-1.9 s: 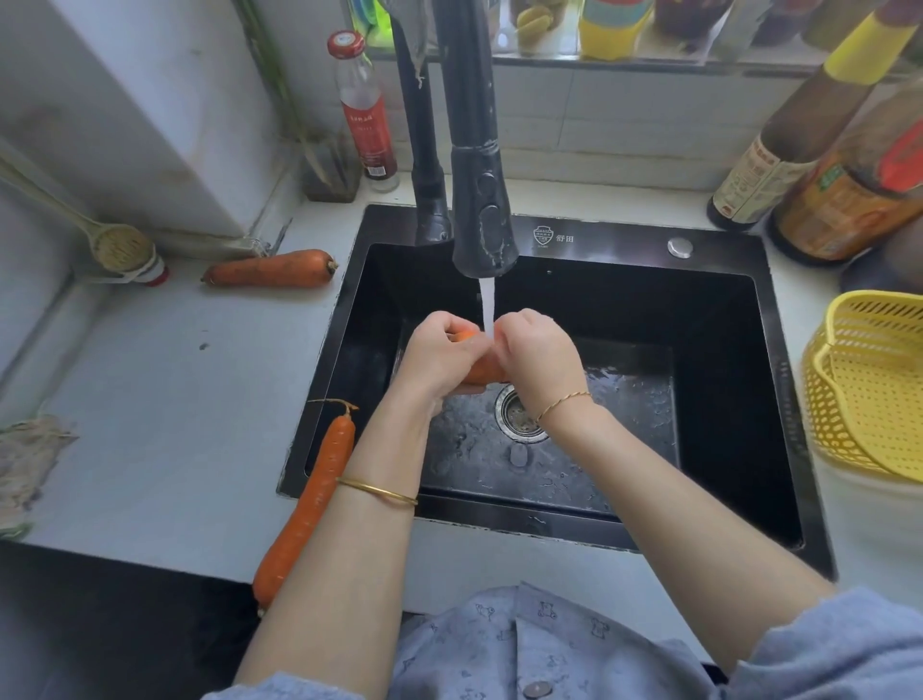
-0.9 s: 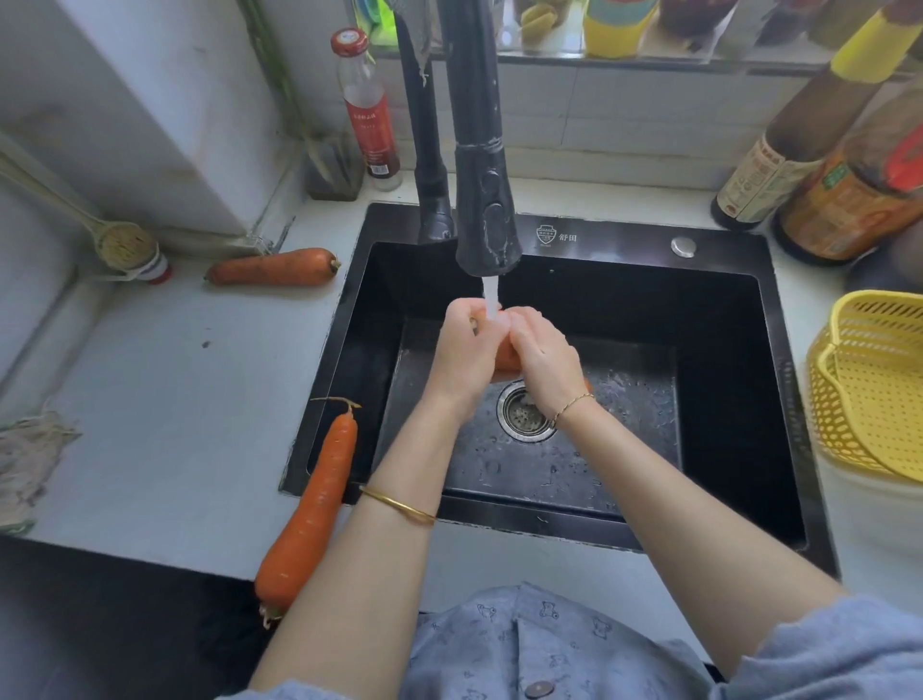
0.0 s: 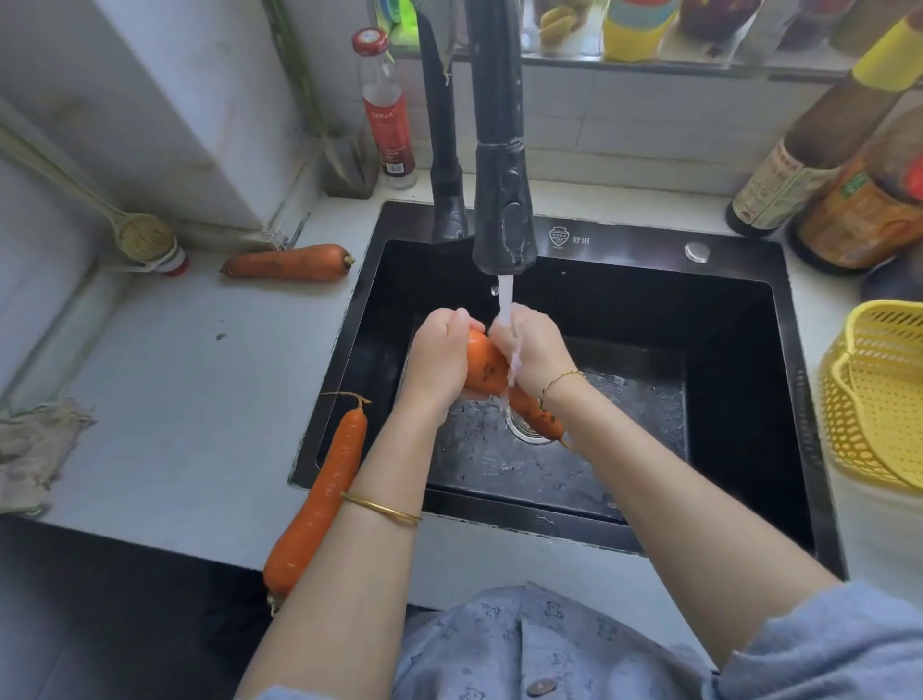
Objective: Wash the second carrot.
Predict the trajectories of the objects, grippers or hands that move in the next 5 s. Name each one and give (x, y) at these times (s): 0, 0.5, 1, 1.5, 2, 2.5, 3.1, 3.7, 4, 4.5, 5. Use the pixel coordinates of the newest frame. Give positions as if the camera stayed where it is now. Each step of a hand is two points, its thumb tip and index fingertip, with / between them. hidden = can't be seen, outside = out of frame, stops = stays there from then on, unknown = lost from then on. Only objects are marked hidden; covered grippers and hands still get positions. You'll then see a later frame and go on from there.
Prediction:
orange carrot: (505, 380) (507, 386) (506, 382) (507, 384) (517, 386) (518, 381) (526, 359) (529, 356) (529, 358) (547, 361) (535, 347)
left hand: (457, 309)/(478, 327) (474, 321)/(483, 321) (488, 324)/(489, 316) (488, 327)/(488, 322) (494, 322)/(496, 330) (487, 323)/(500, 331) (527, 315)/(532, 325) (519, 334)/(511, 312) (512, 333)/(512, 314) (499, 314)/(516, 339) (477, 310)/(504, 312)
right hand: (497, 321)/(500, 342) (488, 318)/(493, 338) (494, 312)/(496, 314) (495, 318)/(496, 321) (490, 325)/(489, 318) (489, 326)/(485, 321) (546, 316)/(535, 352) (543, 302)/(527, 333) (544, 301)/(531, 332) (537, 307)/(539, 329) (542, 296)/(546, 343)

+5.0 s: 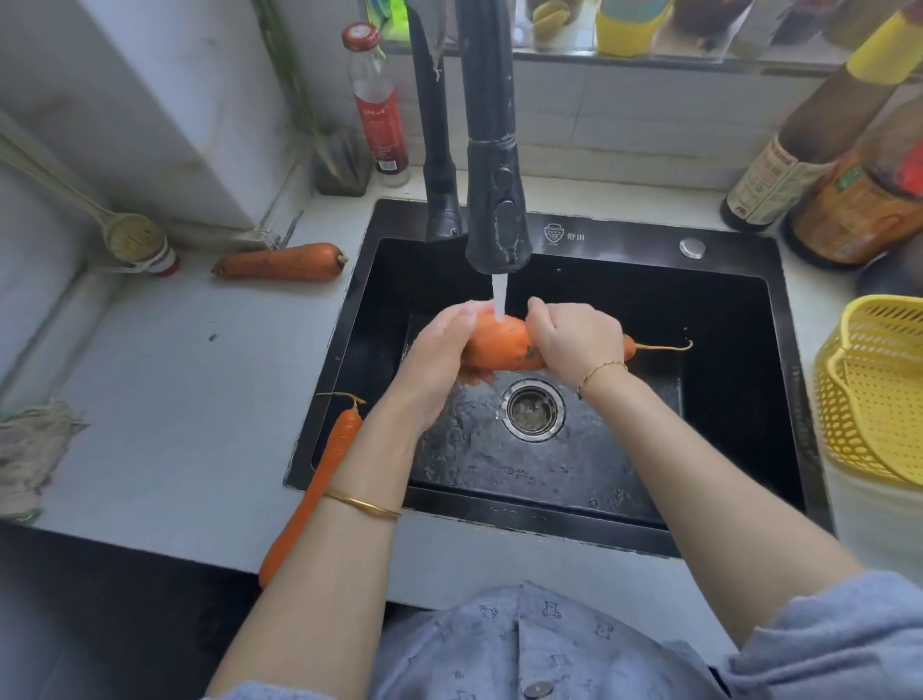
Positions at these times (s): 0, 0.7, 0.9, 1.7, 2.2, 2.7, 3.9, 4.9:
orange carrot: (531, 345) (520, 339) (508, 319) (496, 324) (501, 324) (488, 332) (493, 338) (498, 339)
left hand: (471, 309)/(499, 310) (500, 314)/(505, 343) (478, 321)/(497, 345) (462, 316)/(478, 328) (468, 315)/(490, 328) (465, 330)/(488, 337) (479, 346)/(488, 339) (488, 340)/(485, 333)
right hand: (537, 294)/(542, 341) (519, 287)/(526, 331) (512, 305)/(543, 261) (481, 345)/(473, 340) (491, 348)/(476, 344) (498, 343)/(478, 344) (500, 351)/(485, 348) (501, 349)/(486, 346)

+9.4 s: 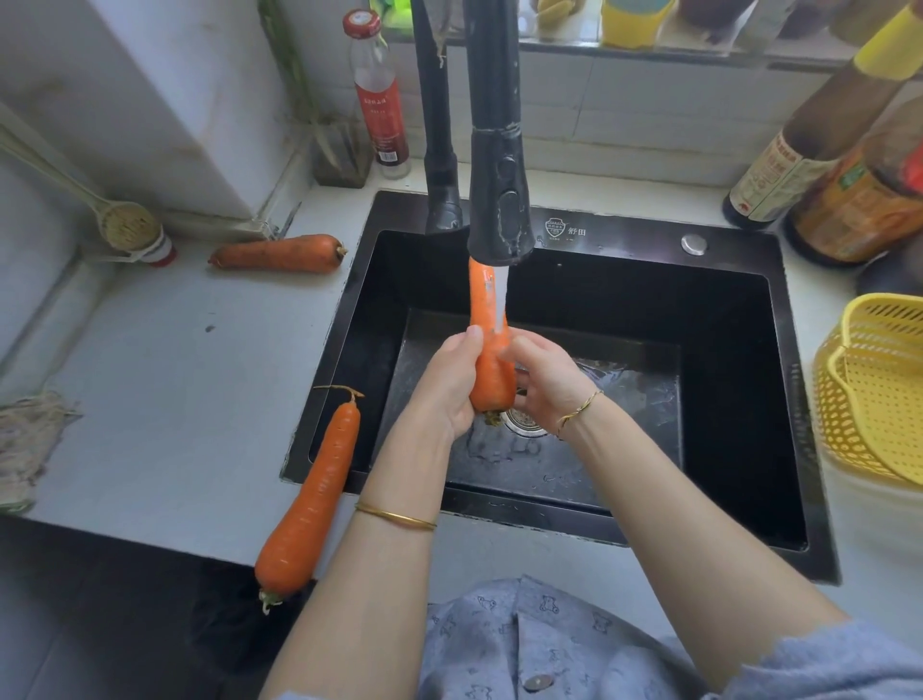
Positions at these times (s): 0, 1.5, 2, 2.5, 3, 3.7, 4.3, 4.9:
orange carrot: (492, 336) (495, 342) (498, 344) (503, 344) (500, 347) (498, 349) stops
left hand: (475, 324)/(491, 331) (485, 334)/(486, 339) (515, 378)/(505, 341) (520, 376)/(506, 339) (520, 378)/(495, 334) (522, 378)/(489, 335) (526, 374)/(492, 331) (528, 373)/(494, 331)
right hand: (491, 352)/(478, 335) (491, 346)/(482, 340) (501, 359)/(477, 350) (511, 342)/(493, 346) (506, 347)/(489, 349) (507, 337)/(486, 351) (497, 333)/(485, 343) (495, 331)/(493, 345)

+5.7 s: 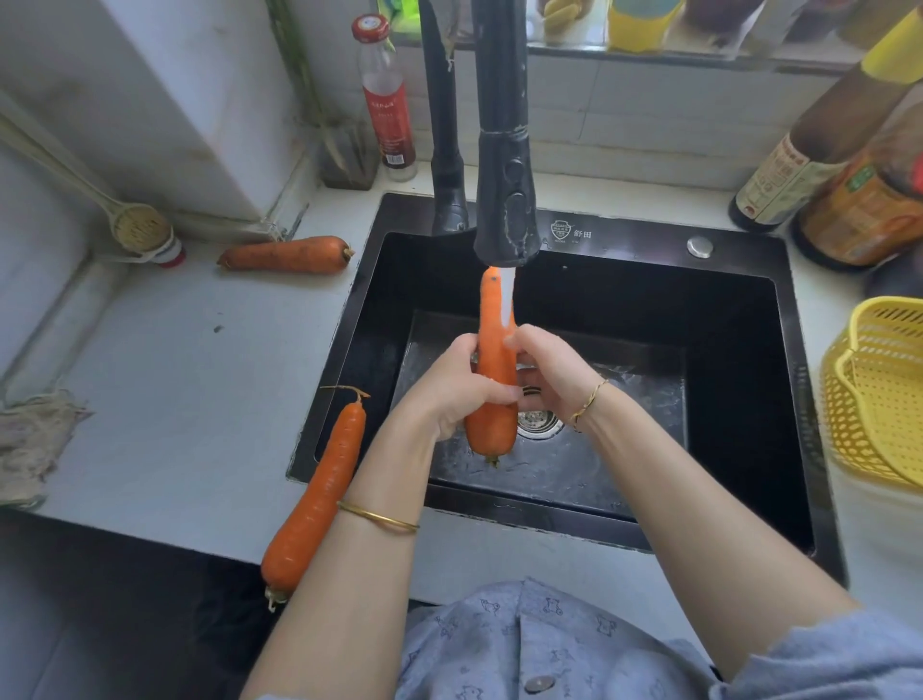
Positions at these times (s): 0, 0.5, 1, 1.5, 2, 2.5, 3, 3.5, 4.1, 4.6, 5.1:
left hand: (525, 390)/(498, 341) (533, 394)/(501, 345) (531, 394)/(503, 344) (527, 389)/(500, 340) (526, 389)/(499, 340) (534, 393)/(505, 342) (537, 379)/(500, 340) (541, 378)/(505, 338) (541, 369)/(502, 334) (537, 362)/(507, 330) (518, 359)/(505, 329)

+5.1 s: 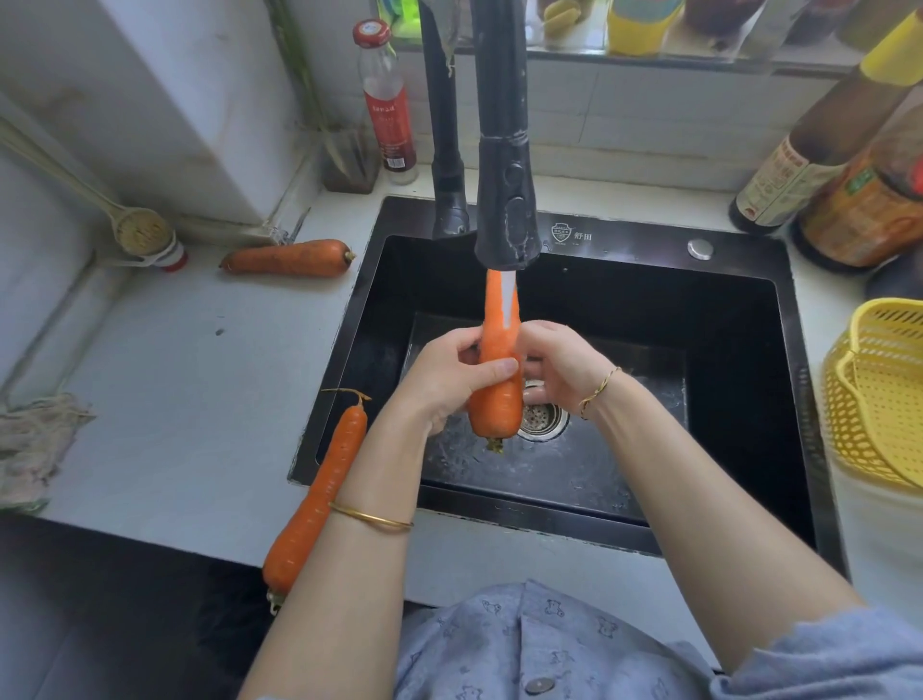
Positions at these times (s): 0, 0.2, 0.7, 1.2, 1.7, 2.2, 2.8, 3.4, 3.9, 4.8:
left hand: (519, 362)/(506, 332) (523, 364)/(507, 334) (517, 357)/(503, 330) (508, 355)/(504, 333) (499, 348)/(509, 335) (494, 339)/(509, 330) (498, 329)/(515, 321) (516, 360)/(518, 317) (505, 360)/(506, 319) (488, 297)/(492, 310)
right hand: (503, 345)/(488, 346) (505, 347)/(486, 345) (508, 347)/(492, 346) (512, 344)/(500, 344) (504, 336)/(492, 340) (510, 356)/(493, 335) (513, 349)/(495, 328) (506, 356)/(476, 330) (517, 360)/(476, 332) (524, 323)/(492, 368)

